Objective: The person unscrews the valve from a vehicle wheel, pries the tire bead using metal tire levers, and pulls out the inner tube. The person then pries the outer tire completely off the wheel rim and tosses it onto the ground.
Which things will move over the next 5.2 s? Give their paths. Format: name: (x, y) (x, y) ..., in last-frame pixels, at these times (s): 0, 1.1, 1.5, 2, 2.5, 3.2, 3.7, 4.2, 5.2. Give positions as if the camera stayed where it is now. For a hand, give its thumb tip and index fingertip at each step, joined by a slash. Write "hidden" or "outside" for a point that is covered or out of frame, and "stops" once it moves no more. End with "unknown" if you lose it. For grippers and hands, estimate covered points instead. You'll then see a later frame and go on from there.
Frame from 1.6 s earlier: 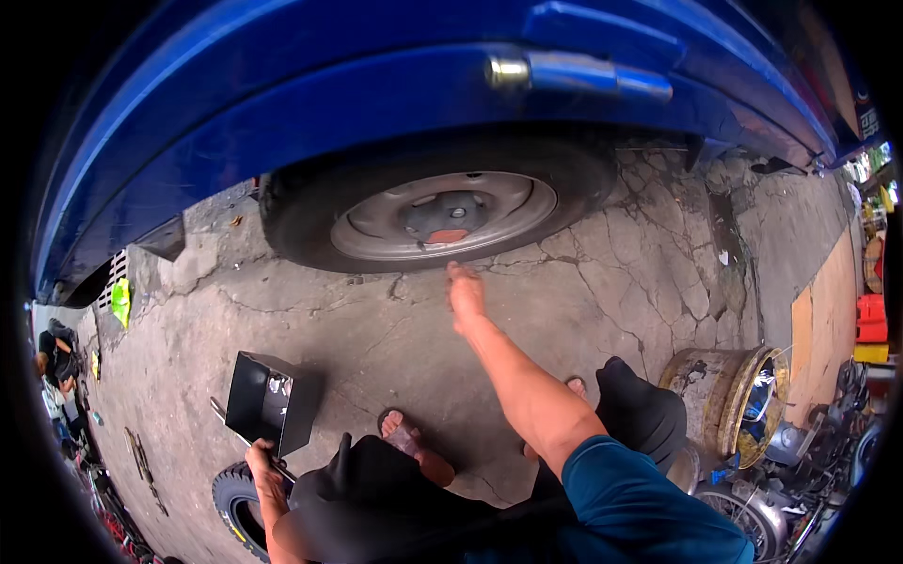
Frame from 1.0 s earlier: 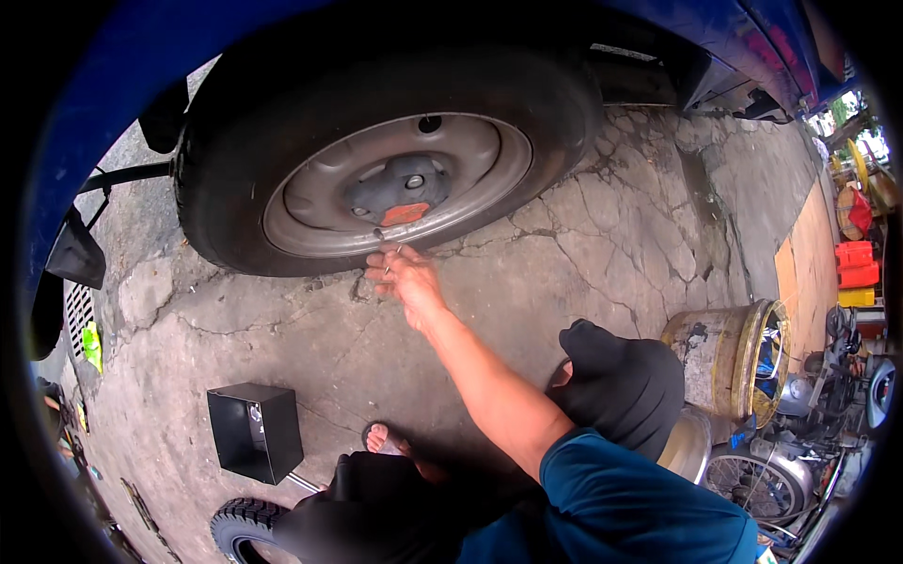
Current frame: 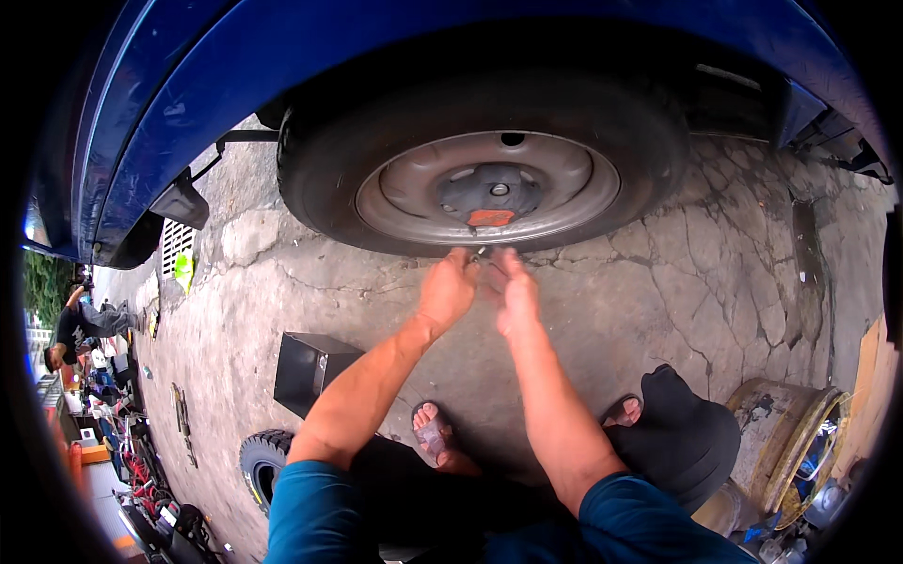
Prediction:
small metal valve core tool: (477, 255) (566, 245) (573, 214) (579, 211) (587, 205) hidden hidden hidden (581, 207)
vehicle wheel with black tire and silver rim: (488, 188) (460, 182) (487, 189) stops
left hand: (466, 262)/(458, 252) (565, 252)/(568, 246) (569, 221)/(573, 214) (575, 215)/(575, 207) (583, 204)/(592, 204) (588, 206)/(587, 209) (595, 200)/(591, 196) (590, 203)/(588, 202) (580, 211)/(576, 210)
right hand: (519, 251)/(507, 252) (662, 164)/(688, 154) (600, 194)/(580, 196) (597, 195)/(579, 197) (612, 201)/(591, 197) (605, 194)/(582, 189) (610, 193)/(588, 187) (608, 194)/(585, 188) (602, 203)/(586, 198)

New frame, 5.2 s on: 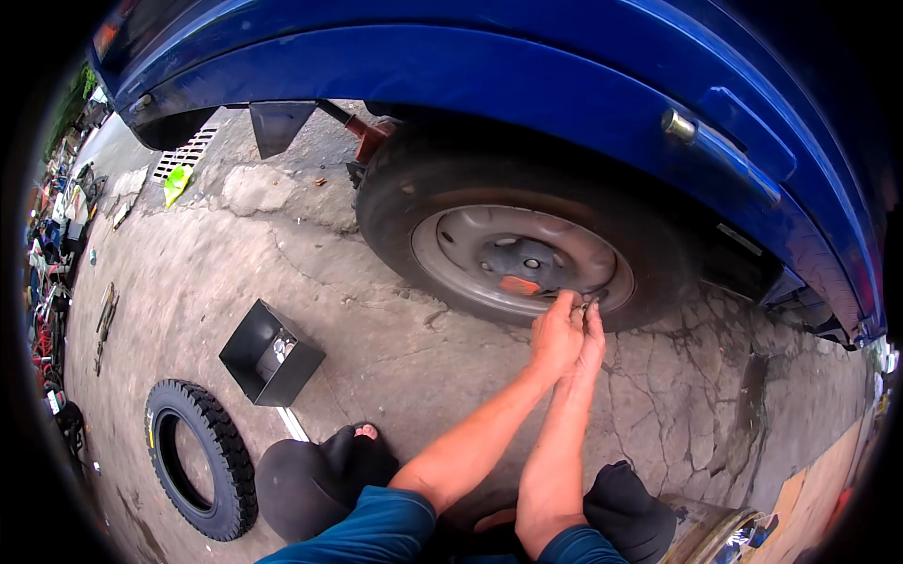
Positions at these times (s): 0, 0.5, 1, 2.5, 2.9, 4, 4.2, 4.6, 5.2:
left hand: (580, 308)/(576, 306) (573, 307)/(572, 300) (570, 305)/(567, 296) (562, 306)/(562, 297) (557, 305)/(558, 299) (455, 357)/(460, 358) (449, 365)/(453, 370) (433, 368)/(438, 373) (360, 388)/(355, 385)
right hand: (597, 308)/(585, 299) (590, 304)/(581, 298) (587, 306)/(579, 300) (581, 306)/(574, 301) (579, 306)/(571, 299) (465, 363)/(465, 365) (464, 367)/(453, 372) (441, 366)/(435, 379) (532, 336)/(532, 332)

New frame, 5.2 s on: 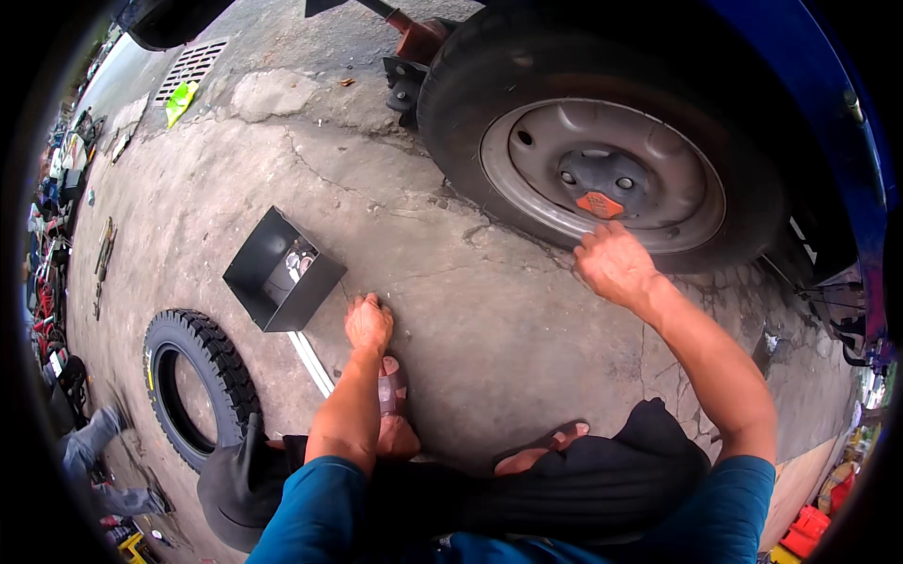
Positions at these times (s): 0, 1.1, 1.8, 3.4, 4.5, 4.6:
left hand: (384, 308)/(378, 304) (380, 129)/(371, 128) (380, 140)/(371, 136) (383, 142)/(377, 140) (531, 107)/outside (531, 105)/outside
right hand: (592, 264)/(592, 260) (615, 253)/(627, 253) (620, 258)/(634, 260) (623, 249)/(634, 250) (724, 188)/(783, 143) (727, 194)/(782, 145)

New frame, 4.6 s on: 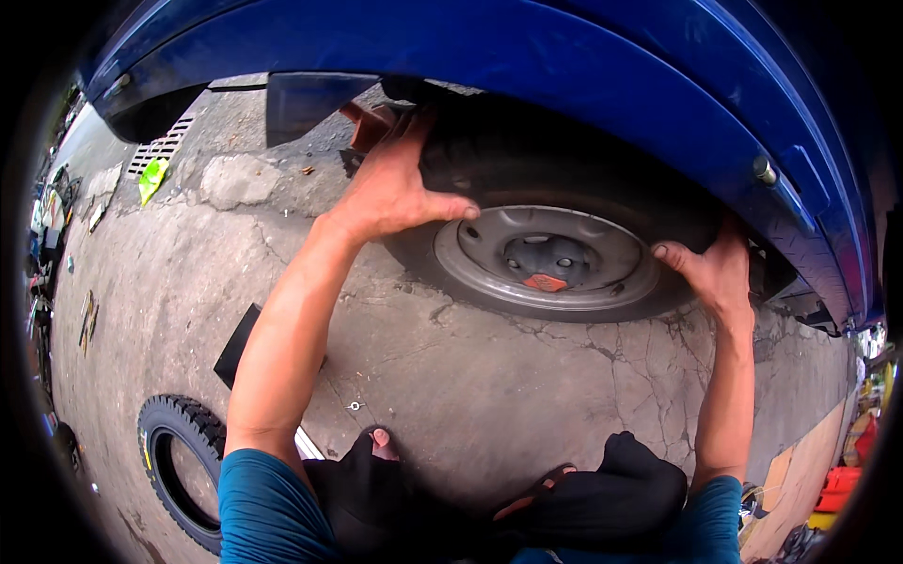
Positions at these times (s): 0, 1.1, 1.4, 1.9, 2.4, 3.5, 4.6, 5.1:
vehicle wheel with black tire and silver rim: (547, 257) (567, 249) (570, 246) (546, 260) (558, 277) (559, 256) (535, 252) (549, 258)
left hand: (469, 208)/(440, 100) (498, 216)/(496, 185) (536, 213)/(525, 175) (454, 111)/(473, 159) (431, 103)/(493, 144) (420, 203)/(392, 109) (438, 221)/(412, 118) (432, 213)/(414, 108)
right hand: (656, 252)/(711, 186) (650, 415)/(638, 416) (815, 347)/(773, 341) (841, 303)/(819, 272) (841, 299)/(823, 266) (660, 304)/(689, 278) (646, 259)/(706, 198) (680, 304)/(714, 281)

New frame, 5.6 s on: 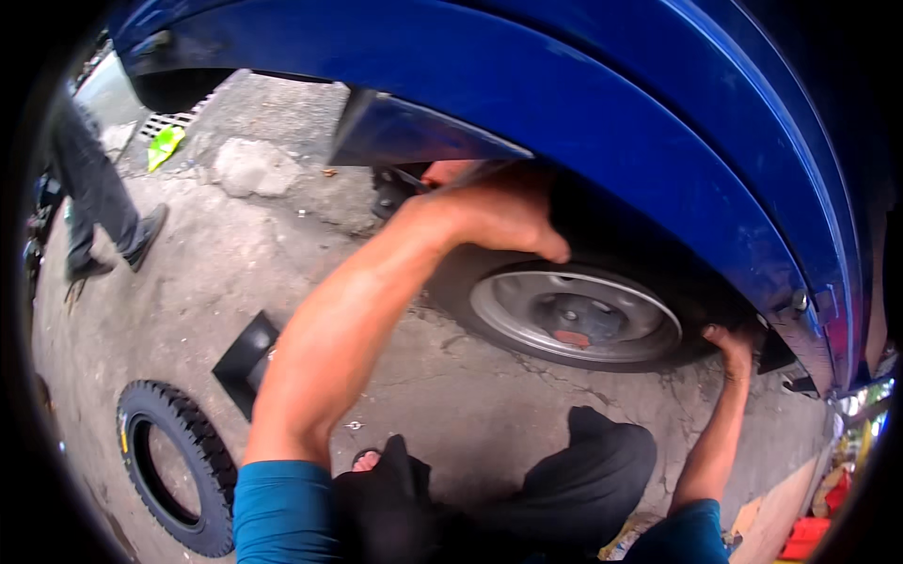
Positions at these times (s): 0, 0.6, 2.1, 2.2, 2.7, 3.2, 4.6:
vehicle wheel with black tire and silver rim: (576, 314) (582, 310) (578, 307) (584, 312) (564, 299) (587, 290) (572, 314)
left hand: (562, 250)/(557, 193) (569, 275)/(585, 171) (588, 260)/(587, 166) (599, 266)/(594, 185) (595, 277)/(629, 234) (814, 172)/(848, 90) (567, 151)/(553, 131)
right hand: (706, 331)/(727, 296) (696, 348)/(707, 332) (731, 238)/(751, 227) (738, 248)/(754, 237) (733, 231)/(740, 223) (730, 253)/(724, 238) (747, 268)/(733, 261)

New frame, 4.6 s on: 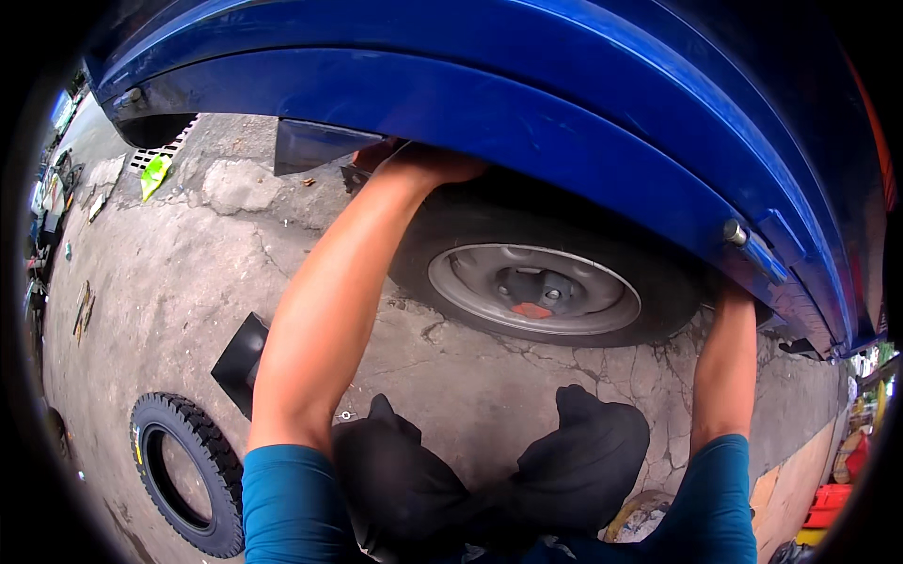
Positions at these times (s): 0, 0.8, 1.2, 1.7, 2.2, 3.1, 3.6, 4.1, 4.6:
vehicle wheel with black tire and silver rim: (535, 288) (537, 280) (536, 284) (534, 274) (548, 283) (595, 278) (612, 281) (554, 291) (528, 286)
left hand: (493, 127)/(481, 111) (509, 120)/(492, 95) (463, 131)/(448, 115) (514, 117)/(496, 104) (491, 118)/(474, 105) (532, 90)/(534, 64) (522, 192)/(514, 128) (468, 229)/(467, 146) (479, 217)/(484, 139)
right hand: (723, 225)/(709, 220) (717, 203)/(704, 200) (720, 233)/(710, 226) (713, 224)/(702, 219) (728, 221)/(731, 211) (777, 210)/(774, 197) (787, 220)/(782, 208) (737, 278)/(760, 241) (673, 271)/(713, 219)

